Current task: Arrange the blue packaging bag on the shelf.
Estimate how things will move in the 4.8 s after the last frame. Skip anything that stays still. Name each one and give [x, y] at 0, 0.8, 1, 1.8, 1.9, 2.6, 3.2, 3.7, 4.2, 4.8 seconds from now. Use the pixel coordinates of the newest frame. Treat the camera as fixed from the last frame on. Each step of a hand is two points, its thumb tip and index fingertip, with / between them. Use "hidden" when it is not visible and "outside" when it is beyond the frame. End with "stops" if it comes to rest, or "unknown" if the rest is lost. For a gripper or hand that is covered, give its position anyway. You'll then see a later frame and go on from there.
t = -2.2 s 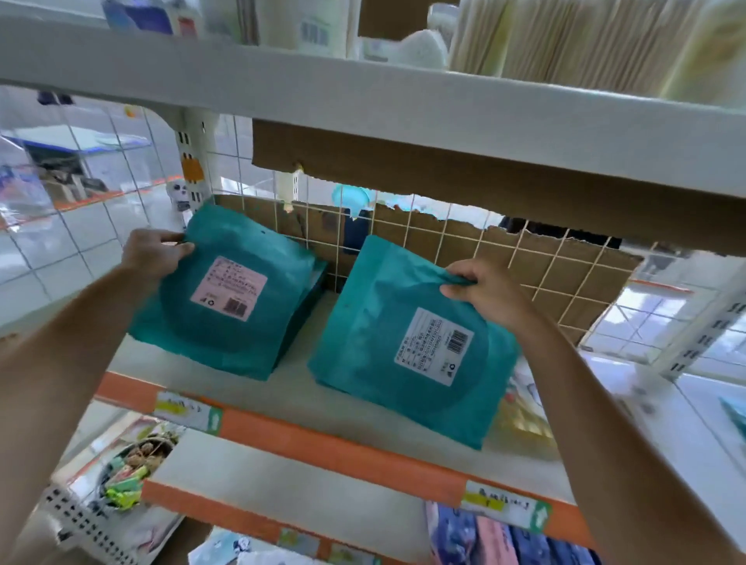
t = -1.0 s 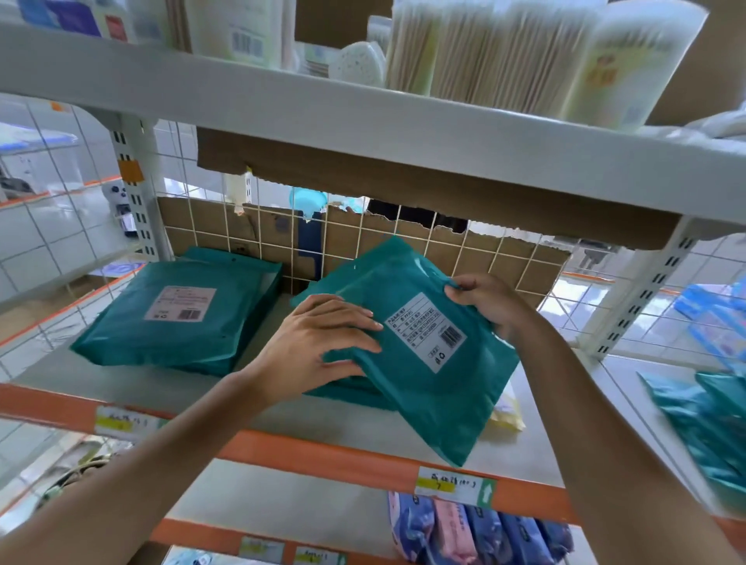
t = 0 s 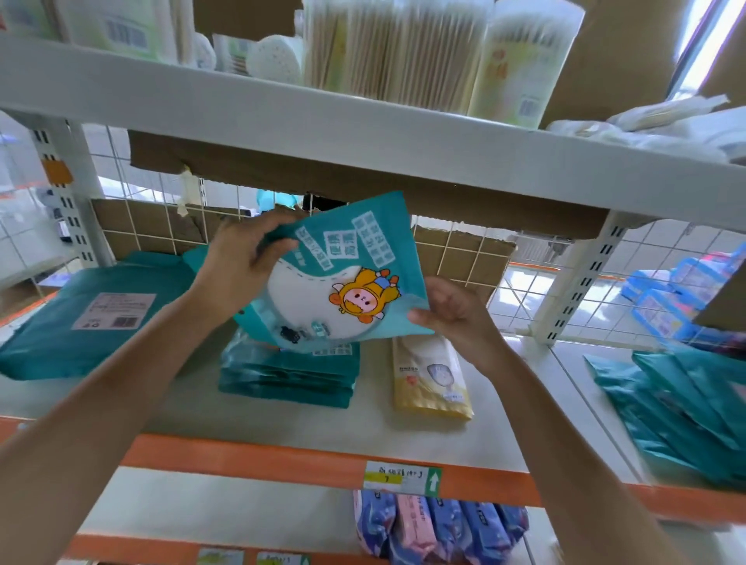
teal packaging bag with grey ring design: [321, 277] [361, 272] [342, 276] [290, 313] [291, 314] [299, 319] [291, 322] stops
left hand: [290, 235]/[298, 220] [308, 316]/[292, 293] [306, 315]/[294, 291] [248, 298]/[258, 284] [250, 297]/[258, 284] [268, 302]/[256, 283] [275, 366]/[256, 313] [254, 346]/[239, 300] [173, 383]/[162, 334] [93, 377]/[117, 339]
right hand: [406, 318]/[402, 284] [390, 309]/[399, 289] [367, 308]/[376, 294] [364, 371]/[384, 347] [364, 375]/[383, 349] [356, 380]/[376, 355] [356, 382]/[375, 356] [357, 381]/[374, 351] [316, 387]/[334, 340] [219, 363]/[231, 309]

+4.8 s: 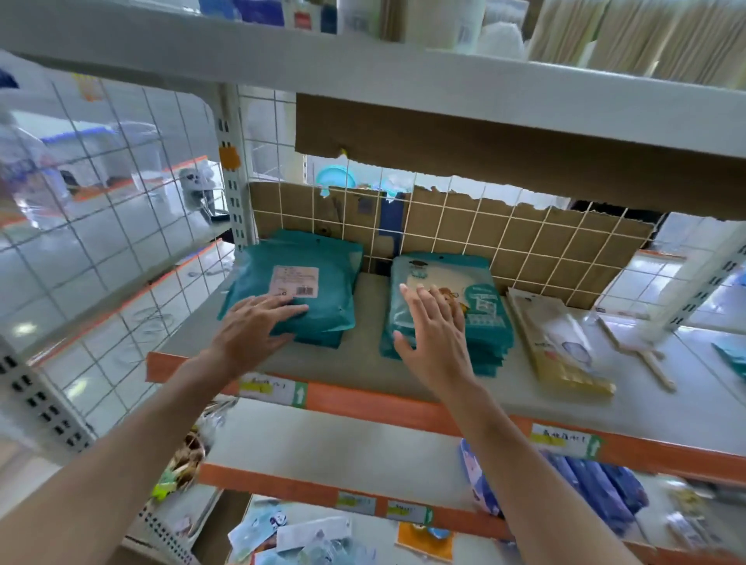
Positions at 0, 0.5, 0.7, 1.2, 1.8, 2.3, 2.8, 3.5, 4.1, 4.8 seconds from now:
teal packaging bag with orange ring design: [291, 285] [290, 249] [302, 246] [332, 270] [330, 259] [338, 226] [347, 249] [289, 251] [296, 271] [296, 273]
left hand: [289, 336]/[303, 305] [280, 251]/[284, 245] [296, 199]/[300, 195] [333, 208]/[332, 151] [301, 207]/[309, 193] [284, 213]/[279, 219] [284, 272]/[286, 253] [243, 263]/[238, 258] [258, 273]/[247, 263] [282, 298]/[274, 270]
right hand: [396, 329]/[405, 282] [357, 306]/[375, 246] [337, 296]/[352, 247] [368, 262]/[373, 258] [417, 216]/[437, 188] [367, 280]/[369, 260] [384, 281]/[381, 266] [341, 330]/[353, 300] [343, 349]/[357, 323] [344, 349]/[361, 321]

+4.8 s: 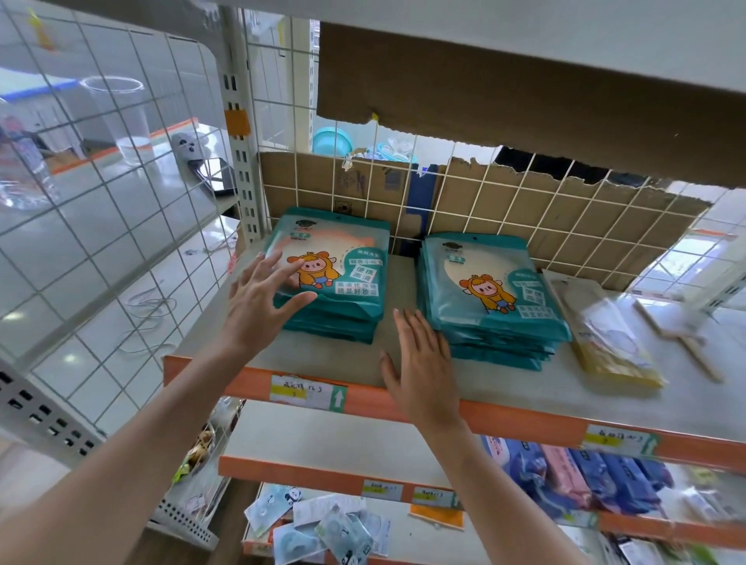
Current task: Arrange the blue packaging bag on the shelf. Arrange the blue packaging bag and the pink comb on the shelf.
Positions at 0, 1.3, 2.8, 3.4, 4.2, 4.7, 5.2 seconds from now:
left hand: [315, 293]/[300, 258] [551, 394]/[530, 321] outside outside outside outside outside
right hand: [385, 347]/[400, 314] [595, 422]/[595, 374] outside outside outside outside outside

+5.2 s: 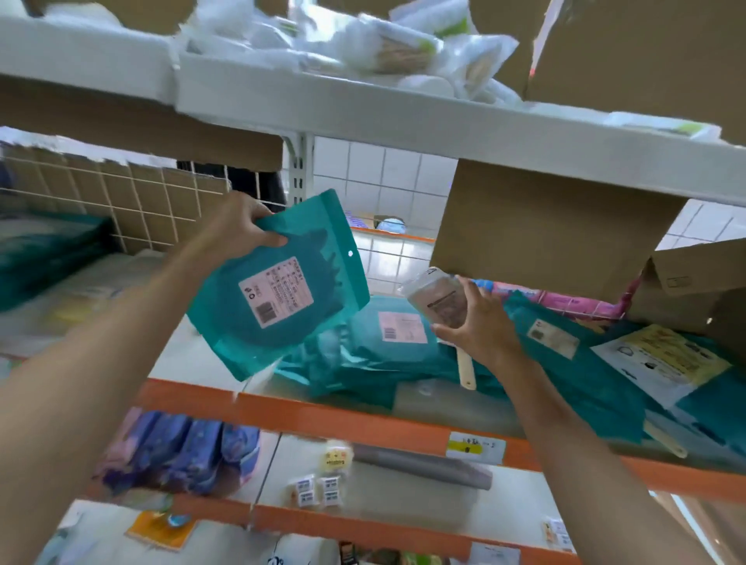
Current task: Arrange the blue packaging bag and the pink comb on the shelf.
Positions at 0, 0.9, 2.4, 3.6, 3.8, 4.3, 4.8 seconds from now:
teal packaging bag with orange ring design: [280, 285] [14, 237] outside outside outside outside outside
mint-green handled comb with pink label: [441, 301] [235, 291] [258, 302] stops
left hand: [286, 241]/[282, 235] [29, 192]/[32, 181] outside outside outside outside outside
right hand: [429, 326]/[456, 275] [216, 312]/[243, 273] [9, 245]/[41, 232] outside outside/[16, 223] outside outside

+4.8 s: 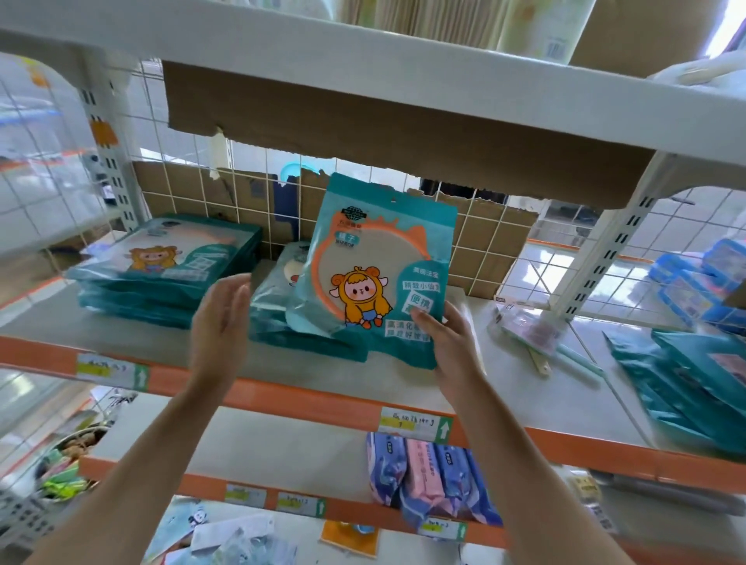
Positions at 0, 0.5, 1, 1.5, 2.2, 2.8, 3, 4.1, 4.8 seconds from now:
teal packaging bag with orange ring design: [373, 270] [336, 268] [326, 276] [324, 274] stops
left hand: [247, 288]/[256, 279] [255, 327]/[235, 307] [251, 327]/[235, 302] [250, 326]/[234, 304] [248, 327]/[234, 304] [250, 324]/[235, 303] [246, 325]/[228, 294] [651, 454]/[628, 387] outside/[728, 348]
right hand: [409, 309]/[411, 298] [373, 282]/[375, 280] [363, 280]/[366, 286] [356, 280]/[372, 282] [316, 301]/[328, 269] [337, 308]/[352, 268] [364, 321]/[378, 279] [719, 461]/[725, 400] outside

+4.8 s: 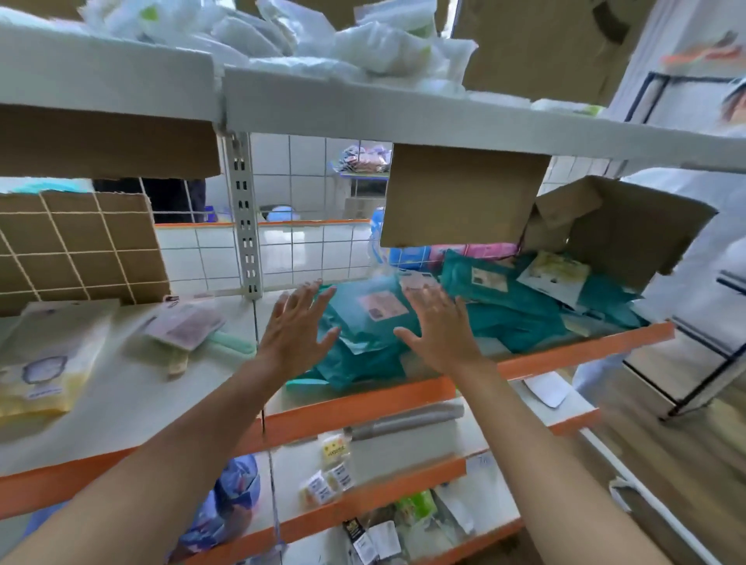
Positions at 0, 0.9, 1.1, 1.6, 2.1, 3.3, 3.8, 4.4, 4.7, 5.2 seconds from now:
mint-green handled comb with pink label: [189, 327] [189, 327] [189, 327] [182, 316] [134, 271] [166, 315] [154, 311] stops
left hand: [338, 330]/[330, 291] [185, 353]/[167, 316] [164, 347]/[149, 309] [117, 330]/[119, 296] [142, 291]/[142, 281] [158, 311]/[150, 305] [175, 332]/[151, 311] [178, 332]/[153, 310] [174, 331]/[153, 308] [216, 316]/[206, 283]
right hand: [394, 324]/[404, 280] [256, 344]/[262, 300] [231, 347]/[241, 324] [227, 329]/[235, 331] [188, 315]/[163, 335] [218, 352]/[232, 324] [217, 352]/[231, 324] [218, 352]/[231, 324] [217, 352]/[231, 323] [249, 332]/[254, 293]

